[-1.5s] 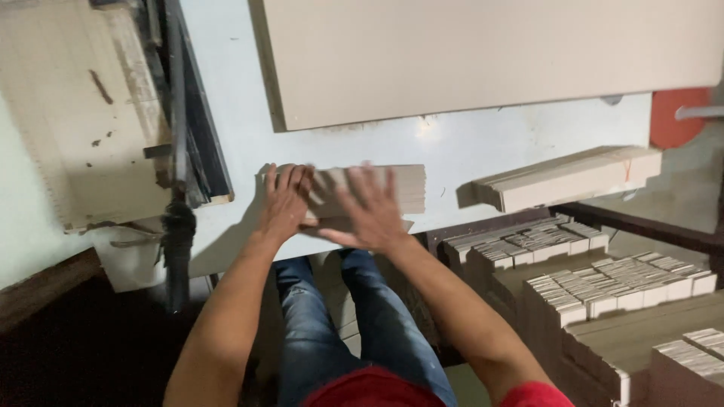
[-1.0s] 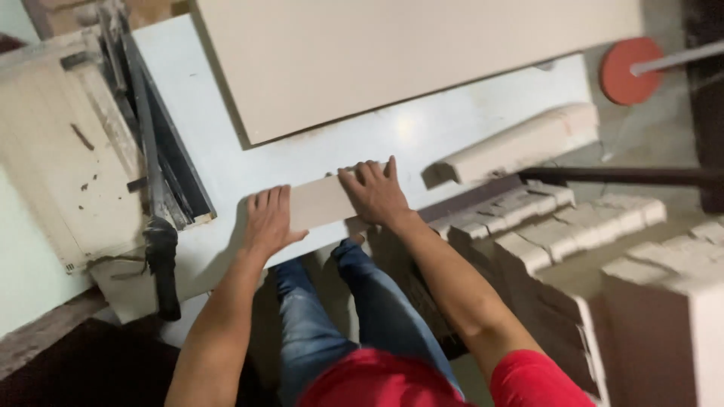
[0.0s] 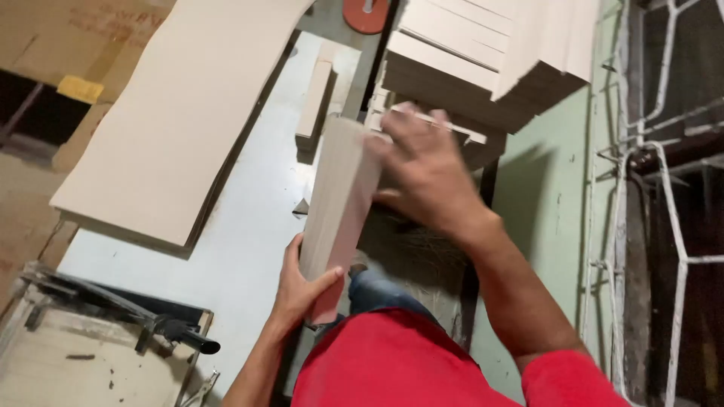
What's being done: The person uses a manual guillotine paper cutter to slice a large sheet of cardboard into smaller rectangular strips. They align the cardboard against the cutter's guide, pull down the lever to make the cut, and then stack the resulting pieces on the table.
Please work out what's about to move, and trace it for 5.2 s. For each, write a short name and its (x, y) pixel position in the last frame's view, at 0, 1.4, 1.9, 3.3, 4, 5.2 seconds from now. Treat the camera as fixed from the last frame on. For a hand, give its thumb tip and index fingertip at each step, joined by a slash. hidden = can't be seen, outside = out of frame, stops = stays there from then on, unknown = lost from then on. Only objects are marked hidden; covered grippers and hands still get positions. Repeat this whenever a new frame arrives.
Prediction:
bundle of cardboard strips: (339, 215) outside outside outside outside (514, 14)
left hand: (344, 274)/(303, 233) outside/(518, 11) outside/(531, 13) outside (527, 85)/outside (475, 120)/(512, 21)
right hand: (380, 197)/(362, 139) (593, 42)/(608, 20) (619, 9)/(600, 12) (592, 17)/(596, 3) outside outside/(589, 1)

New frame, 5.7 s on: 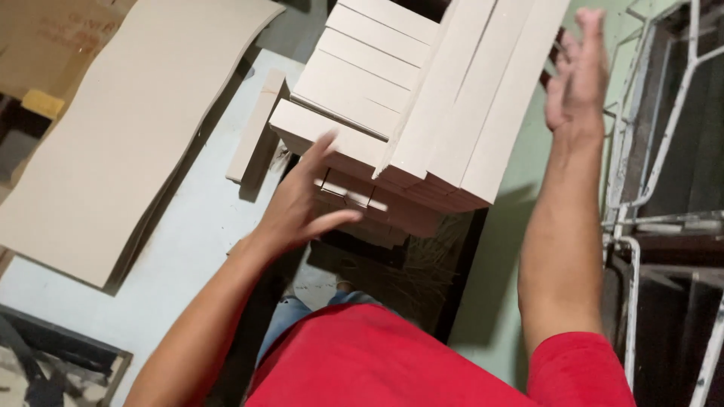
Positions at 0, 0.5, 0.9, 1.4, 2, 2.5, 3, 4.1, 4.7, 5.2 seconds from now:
large cardboard sheet: (136, 124) (136, 124) (136, 124) (136, 124) (136, 124) (82, 118) (52, 122) (22, 152) (134, 186) (84, 217)
left hand: (358, 217)/(329, 139) (257, 346)/(243, 333) (229, 345)/(219, 337) (193, 395)/(190, 388) outside (131, 273)/(129, 283) (109, 274)/(114, 282) (28, 298)/(43, 293) outside outside
right hand: (601, 17)/(579, 7) (554, 133)/(548, 127) (395, 290)/(402, 290) (306, 282)/(318, 271) (202, 276)/(216, 261) (173, 232)/(190, 222) (141, 237)/(162, 227) (133, 242)/(137, 254) (162, 273)/(185, 268) (127, 314)/(156, 304)

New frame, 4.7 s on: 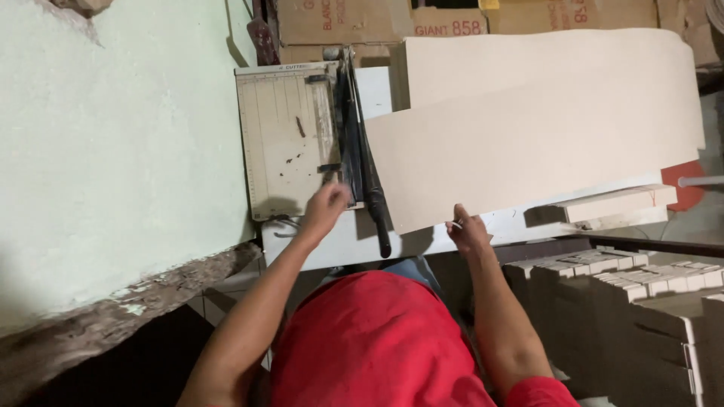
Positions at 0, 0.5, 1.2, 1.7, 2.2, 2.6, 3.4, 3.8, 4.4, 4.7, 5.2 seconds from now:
large cardboard sheet: (537, 153) (511, 141) (501, 96) (494, 91) (484, 93) (484, 81) (502, 110) (499, 119) (490, 97) stops
guillotine cutter lever with black handle: (366, 158) (366, 158) (366, 158) (366, 158) (363, 158) (364, 138) (362, 167) (362, 167) (362, 167) (360, 155) (363, 157)
cut cardboard strip: hidden hidden hidden hidden hidden (349, 125) (274, 138) (276, 127) stops
left hand: (349, 195)/(350, 192) (304, 258)/(303, 258) (346, 168)/(340, 141) (348, 172)/(345, 133) (346, 174)/(346, 137) (349, 167)/(352, 132) (293, 187)/(296, 178) (319, 171)/(319, 158) (349, 181)/(344, 136) (348, 182)/(344, 137) (359, 162)/(360, 139)
right hand: (457, 203)/(461, 213) (415, 199)/(420, 208) (407, 178)/(401, 187) (398, 176)/(397, 196) (366, 225)/(375, 198) (362, 196)/(382, 179) (397, 185)/(401, 191) (413, 186)/(415, 196) (387, 178)/(386, 198) (344, 216)/(368, 193) (360, 195)/(374, 188)

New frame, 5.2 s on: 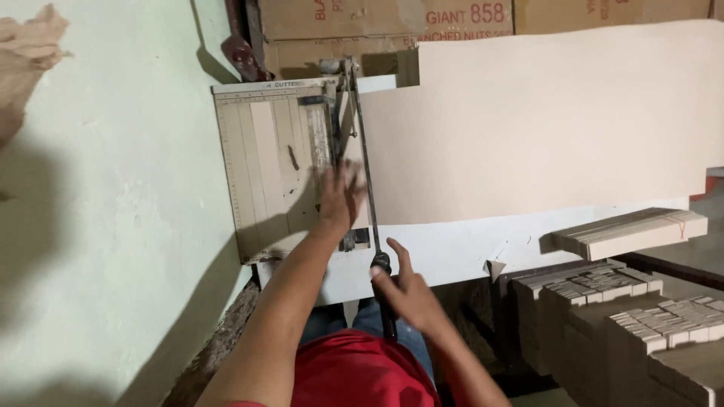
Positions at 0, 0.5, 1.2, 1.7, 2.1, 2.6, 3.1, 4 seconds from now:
cut cardboard strip: (354, 161) (272, 165) (269, 165) (269, 165) (269, 165) (269, 165) hidden hidden
cut cardboard strip: hidden hidden hidden hidden (352, 163) (352, 164) (286, 160) (272, 164)
left hand: (366, 203)/(366, 173) (309, 210)/(302, 211) (356, 207)/(349, 163) (351, 217)/(346, 170) (351, 215)/(347, 168) (351, 210)/(353, 169) (318, 221)/(313, 221) (353, 217)/(344, 171)
right hand: (371, 269)/(385, 244) (452, 211)/(452, 217) (421, 216)/(423, 224) (359, 280)/(379, 251) (364, 276)/(377, 254) (362, 277)/(378, 254) (442, 214)/(449, 226) (371, 257)/(386, 239)

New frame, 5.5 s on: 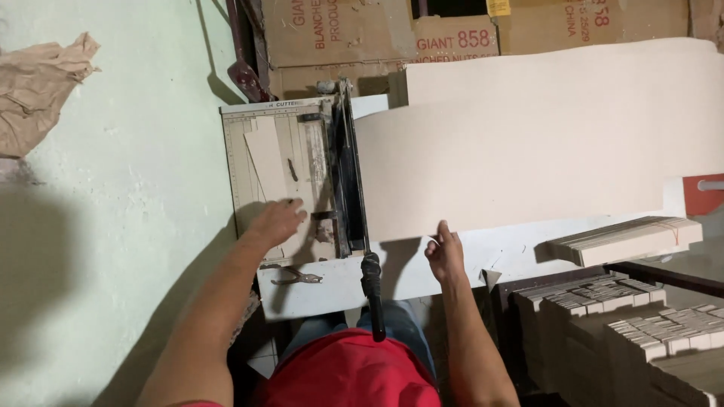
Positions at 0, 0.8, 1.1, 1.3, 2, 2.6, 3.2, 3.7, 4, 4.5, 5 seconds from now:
large cardboard sheet: (511, 164) (493, 159) (498, 161) (498, 161) (499, 175) (485, 164) (494, 166) (494, 166) (496, 169) (479, 165) (486, 167)
cut cardboard strip: hidden hidden (346, 171) (348, 168) (283, 174) (283, 176) (283, 176) (283, 176) hidden hidden hidden
cut cardboard strip: hidden hidden hidden hidden hidden hidden (351, 174) (349, 182) (279, 173) stops
left hand: (293, 231)/(296, 220) (346, 229)/(343, 180) (346, 224)/(344, 181) (349, 222)/(348, 181) (309, 216)/(310, 206) (347, 220)/(335, 186) (348, 221)/(344, 176) (366, 221)/(360, 232) (315, 217)/(314, 210) (355, 219)/(345, 176) (348, 220)/(343, 177)
right hand: (443, 223)/(443, 232) (362, 261)/(378, 238) (364, 285)/(376, 257) (358, 286)/(373, 257) (433, 234)/(434, 242) (370, 255)/(382, 241) (366, 282)/(374, 252) (390, 250)/(395, 243) (442, 223)/(443, 233) (413, 229)/(411, 234) (364, 284)/(375, 255)

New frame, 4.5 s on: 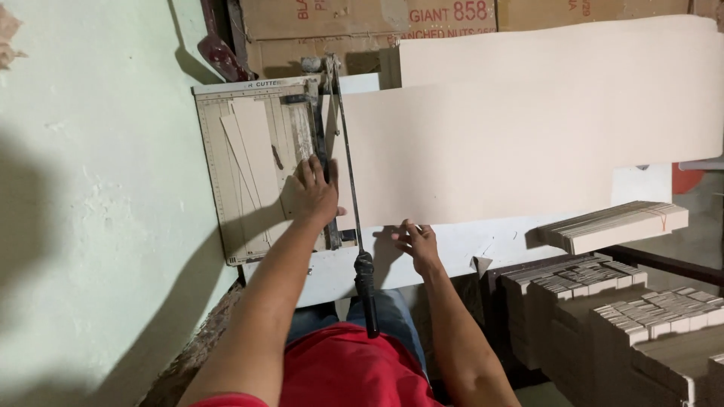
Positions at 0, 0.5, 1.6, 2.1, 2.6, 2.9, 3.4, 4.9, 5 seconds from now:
cut cardboard strip: hidden (335, 158) (266, 159) (265, 162) (265, 162) (265, 162) hidden hidden hidden
cut cardboard strip: hidden hidden hidden hidden (337, 158) (331, 168) (279, 163) (262, 159) (262, 159)
left hand: (345, 210)/(334, 165) (337, 211)/(332, 164) (307, 202)/(307, 182) (340, 210)/(334, 163) (343, 205)/(341, 165) (343, 215)/(348, 205) (294, 224)/(294, 229) (340, 205)/(335, 159) (339, 206)/(335, 159)
right hand: (405, 219)/(403, 223) (356, 278)/(366, 248) (407, 222)/(407, 229) (355, 262)/(373, 236) (350, 276)/(370, 244) (404, 229)/(400, 233) (438, 225)/(438, 232) (356, 276)/(366, 247) (358, 271)/(367, 245)

